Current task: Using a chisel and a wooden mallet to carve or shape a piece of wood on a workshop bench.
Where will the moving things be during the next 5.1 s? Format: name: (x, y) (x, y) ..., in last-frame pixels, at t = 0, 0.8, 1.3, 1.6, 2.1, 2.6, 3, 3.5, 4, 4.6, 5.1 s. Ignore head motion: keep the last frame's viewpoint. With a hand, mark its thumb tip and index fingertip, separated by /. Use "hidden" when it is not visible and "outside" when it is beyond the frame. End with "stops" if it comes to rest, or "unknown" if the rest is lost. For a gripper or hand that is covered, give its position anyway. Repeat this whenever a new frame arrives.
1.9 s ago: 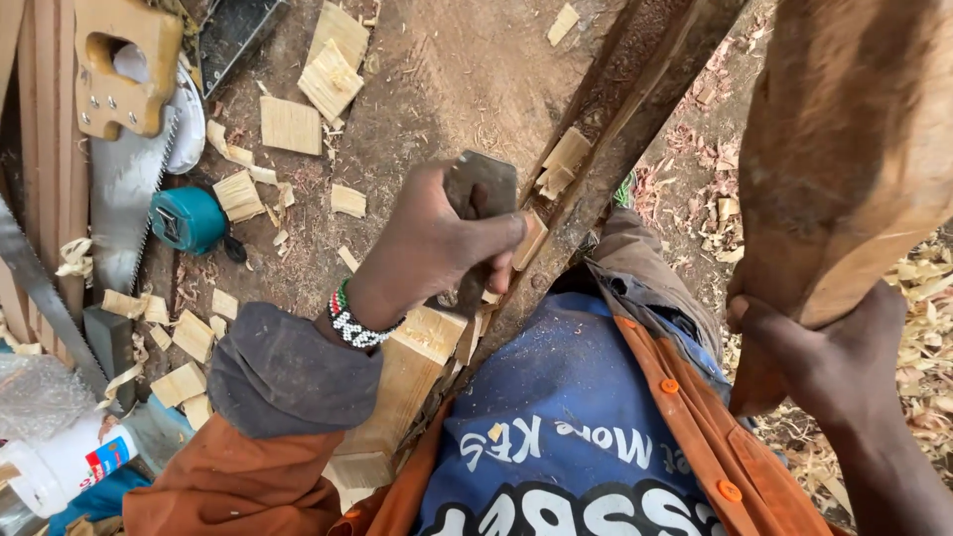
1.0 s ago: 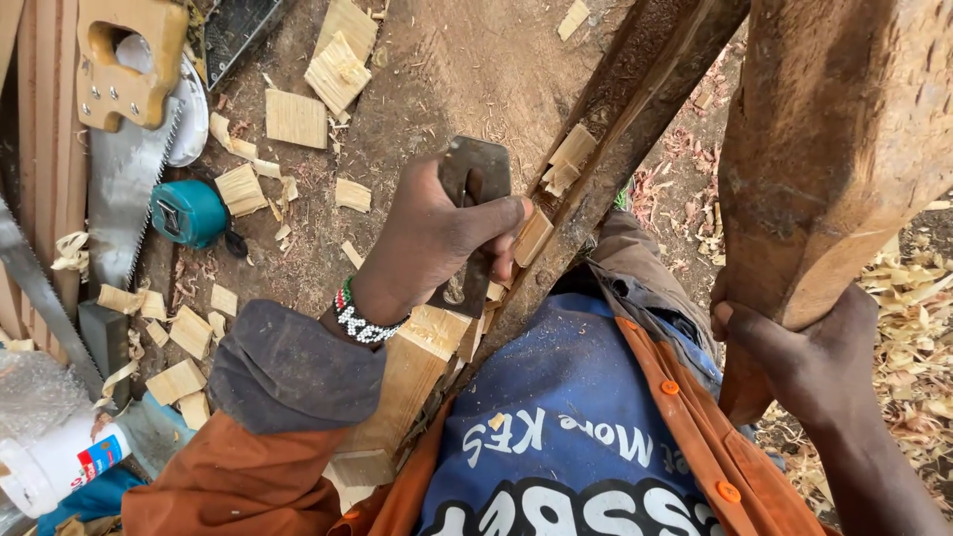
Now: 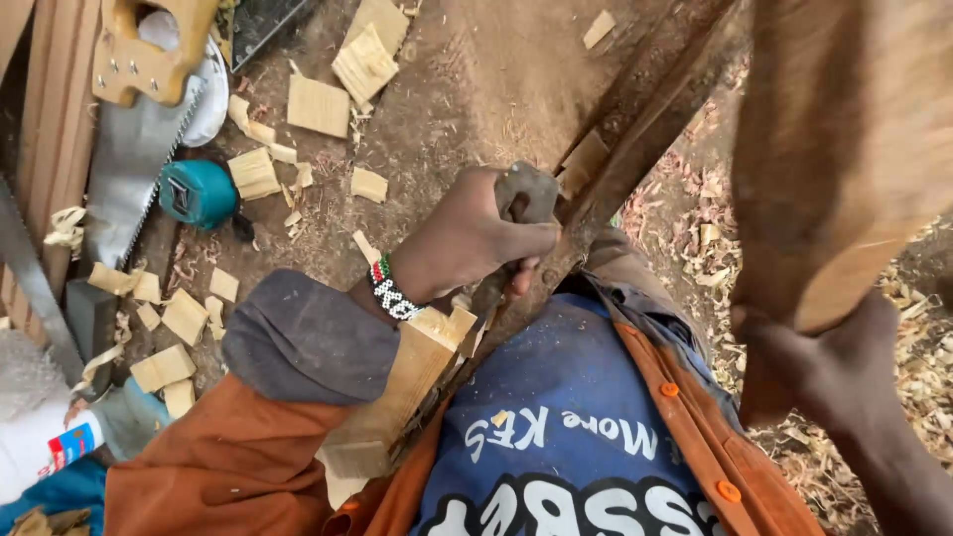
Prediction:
large wooden mallet: (841, 171) (585, 231) (820, 157) (866, 172) (807, 162) (735, 159) (746, 162) (927, 249) (855, 156) (668, 142) (872, 124)
flat slotted metal chisel blade: (518, 216) (478, 232) (463, 215) (497, 223) (506, 218) (458, 241) (435, 237) (496, 218) (437, 231) (329, 257) (493, 228)
left hand: (555, 233)/(533, 238) (516, 260)/(514, 245) (528, 212)/(495, 242) (553, 247)/(526, 261) (548, 240)/(528, 246) (517, 269)/(498, 271) (497, 214)/(469, 229) (552, 231)/(526, 230) (504, 282)/(458, 297) (397, 185)/(372, 205) (546, 266)/(508, 265)
right hand: (741, 321)/(765, 290) (665, 375)/(703, 289) (734, 318)/(757, 277) (775, 299)/(817, 263) (731, 334)/(743, 298) (721, 343)/(747, 310) (712, 335)/(716, 301) (872, 275)/(872, 279) (759, 317)/(778, 286) (674, 310)/(700, 257) (798, 227)/(832, 225)

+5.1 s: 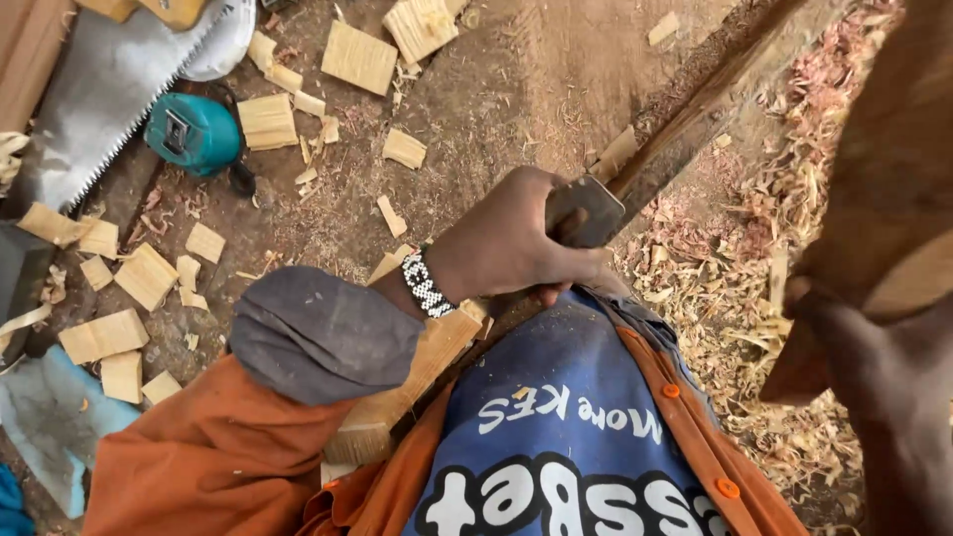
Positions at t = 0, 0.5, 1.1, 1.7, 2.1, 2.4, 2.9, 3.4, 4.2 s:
large wooden mallet: (890, 201) (733, 192) (611, 107) stops
flat slotted metal chisel blade: (578, 217) (375, 232) (299, 142) (299, 120) (351, 102) stops
long pale wooden plank: (414, 372) (414, 372) (414, 372) (419, 329) (409, 342) (431, 341) (388, 342) (375, 341) (340, 368)
left hand: (612, 265)/(572, 258) (485, 203)/(472, 205) (215, 54)/(227, 69) (230, 40)/(249, 47) (330, 182)/(265, 89) (475, 338)/(453, 191) (458, 331)/(465, 178) (444, 320)/(453, 180) (436, 306)/(420, 183)
right hand: (806, 279)/(830, 283) (694, 361)/(731, 317) (557, 224)/(570, 215) (506, 233)/(517, 232) (492, 229)/(530, 273) (515, 198)/(523, 270) (558, 192)/(552, 245) (556, 194)/(551, 244) (508, 234)/(502, 176)

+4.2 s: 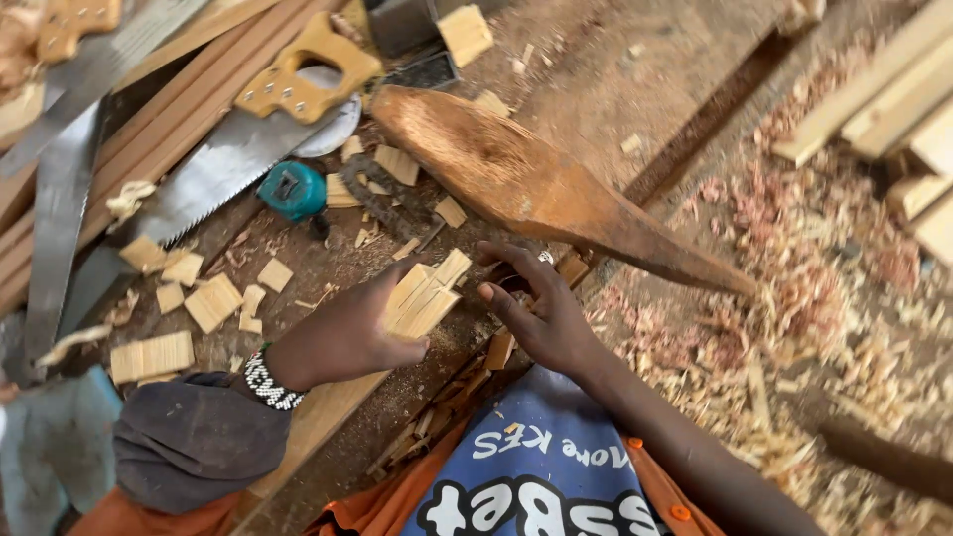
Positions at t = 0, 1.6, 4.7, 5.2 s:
large wooden mallet: (543, 191) (543, 191) (620, 243) (618, 257)
flat slotted metal chisel blade: (387, 199) (387, 199) (463, 227) (484, 250)
long pale wooden plank: (340, 390) outside (370, 400) (370, 400)
left hand: (424, 349)/(423, 254) outside (403, 225)/(409, 234) (441, 237)/(443, 244)
right hand: (483, 290)/(483, 250) (521, 412)/(535, 402) (619, 494)/(626, 454) (581, 403)/(590, 370)

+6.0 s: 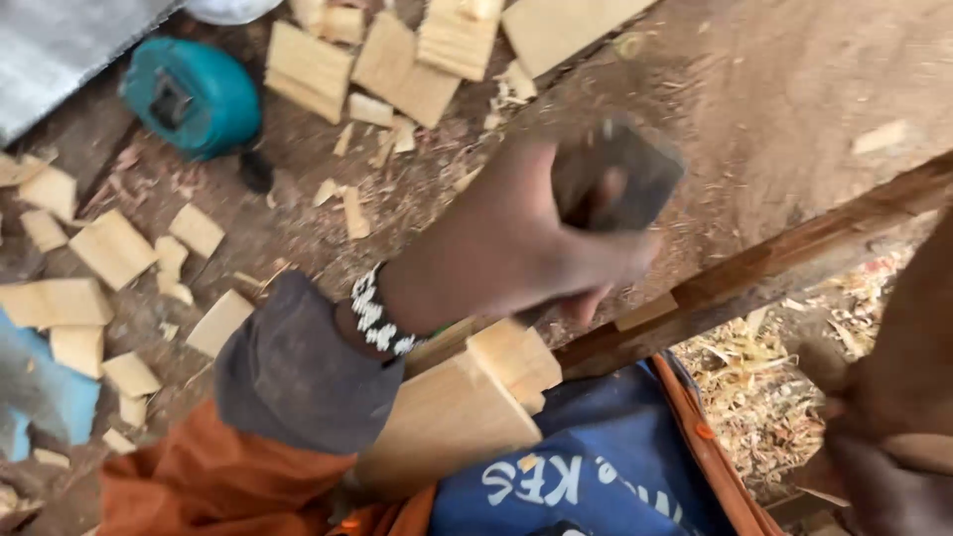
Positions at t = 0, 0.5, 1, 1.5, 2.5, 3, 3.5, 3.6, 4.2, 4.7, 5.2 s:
large wooden mallet: (901, 380) (900, 378) (904, 361) (895, 355) (721, 253) (682, 254) (899, 350) (856, 407) (682, 235) (922, 387) (906, 409)
flat slotted metal chisel blade: (610, 194) (680, 230) (694, 213) (708, 264) (695, 269) (671, 278) (710, 265) (720, 263) (719, 269) (717, 274) (710, 295)
left hand: (648, 271)/(624, 260) (673, 303)/(664, 270) (695, 297)/(675, 267) (728, 321)/(719, 288) (726, 317)/(699, 304) (684, 320)/(664, 315) (736, 321)/(721, 297) (742, 327)/(723, 297) (709, 311)/(688, 290) (726, 335)/(691, 316) (722, 338)/(692, 309)
right hand: (809, 418)/(860, 385) (841, 408)/(848, 393) (824, 409)/(833, 383) (809, 409)/(824, 365) (733, 418)/(802, 369) (712, 420)/(757, 365) (803, 396)/(813, 389) (813, 394)/(809, 389) (686, 405)/(717, 377) (803, 404)/(820, 398) (772, 412)/(779, 394)

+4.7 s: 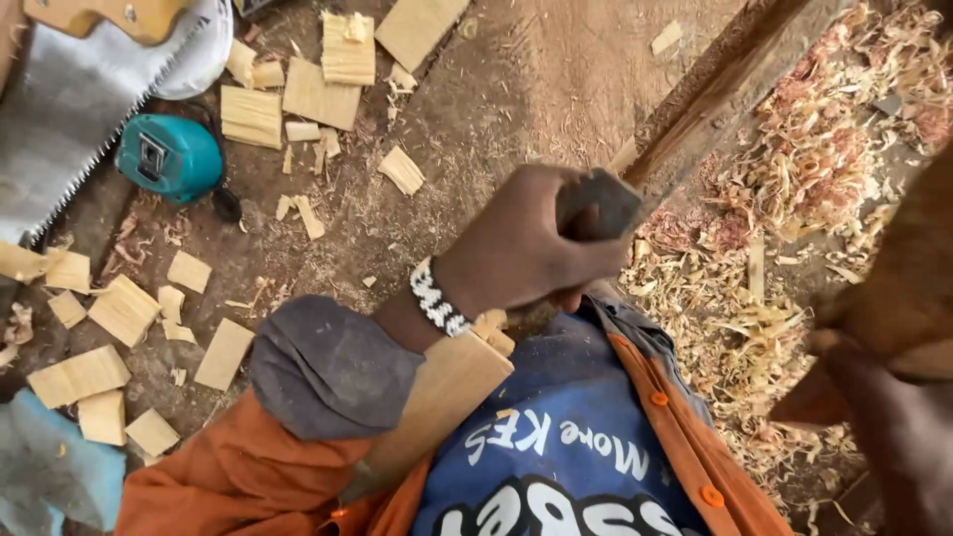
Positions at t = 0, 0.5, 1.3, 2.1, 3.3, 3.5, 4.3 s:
large wooden mallet: (901, 283) (882, 305) (725, 182) (760, 81) (492, 65) stops
flat slotted metal chisel blade: (593, 211) (604, 234) (492, 199) (334, 173) (199, 157) stops
long pale wooden plank: (439, 395) (439, 395) (439, 395) (439, 395) (334, 519) (338, 510) (430, 497)
left hand: (625, 262)/(598, 256) (633, 269)/(607, 254) (483, 138)/(505, 164) (384, 121)/(415, 135) outside outside (249, 512)/(262, 471)
right hand: (807, 338)/(825, 329) (770, 351)/(779, 334) (683, 370)/(705, 338) (691, 329)/(735, 286) (415, 309)/(450, 283) (426, 316)/(478, 295) outside/(745, 479)

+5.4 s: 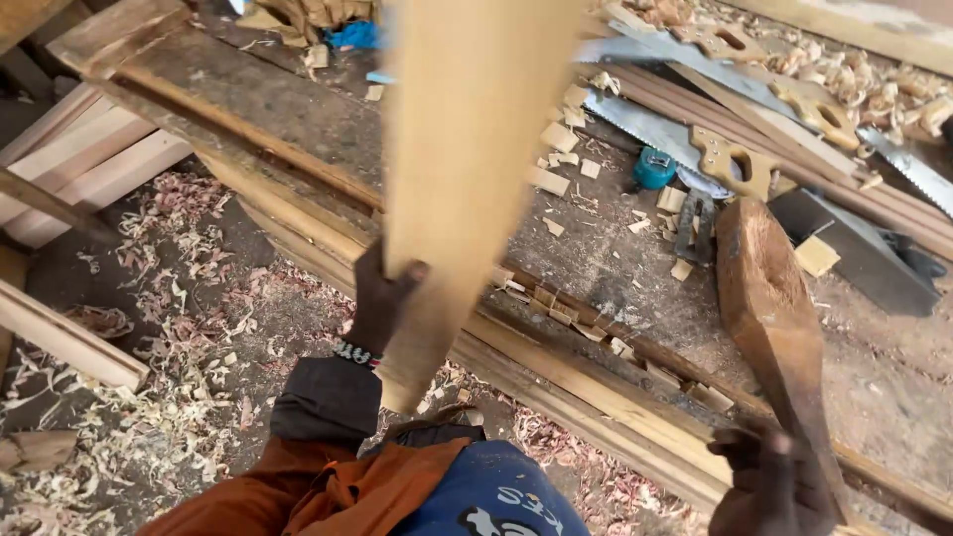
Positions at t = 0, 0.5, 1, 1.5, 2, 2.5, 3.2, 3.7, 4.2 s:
large wooden mallet: (777, 335) (777, 335) (777, 335) (777, 335) (777, 335) (786, 289) (829, 355) (772, 420) (761, 427)
flat slotted metal chisel blade: (695, 226) (695, 226) (695, 226) (695, 226) (695, 226) (695, 226) (754, 237) (788, 283) (777, 357)
long pale wooden plank: (465, 171) (459, 313) (469, 248) (418, 212) (416, 189) (448, 306) stops
left hand: (422, 268)/(421, 246) (518, 365)/(501, 301) (505, 220)/(487, 215) (436, 200)/(429, 181) (450, 204)/(443, 167) (694, 191)/(685, 169) (768, 197)/(759, 205) (808, 285)/(797, 296) (794, 375)/(772, 366)

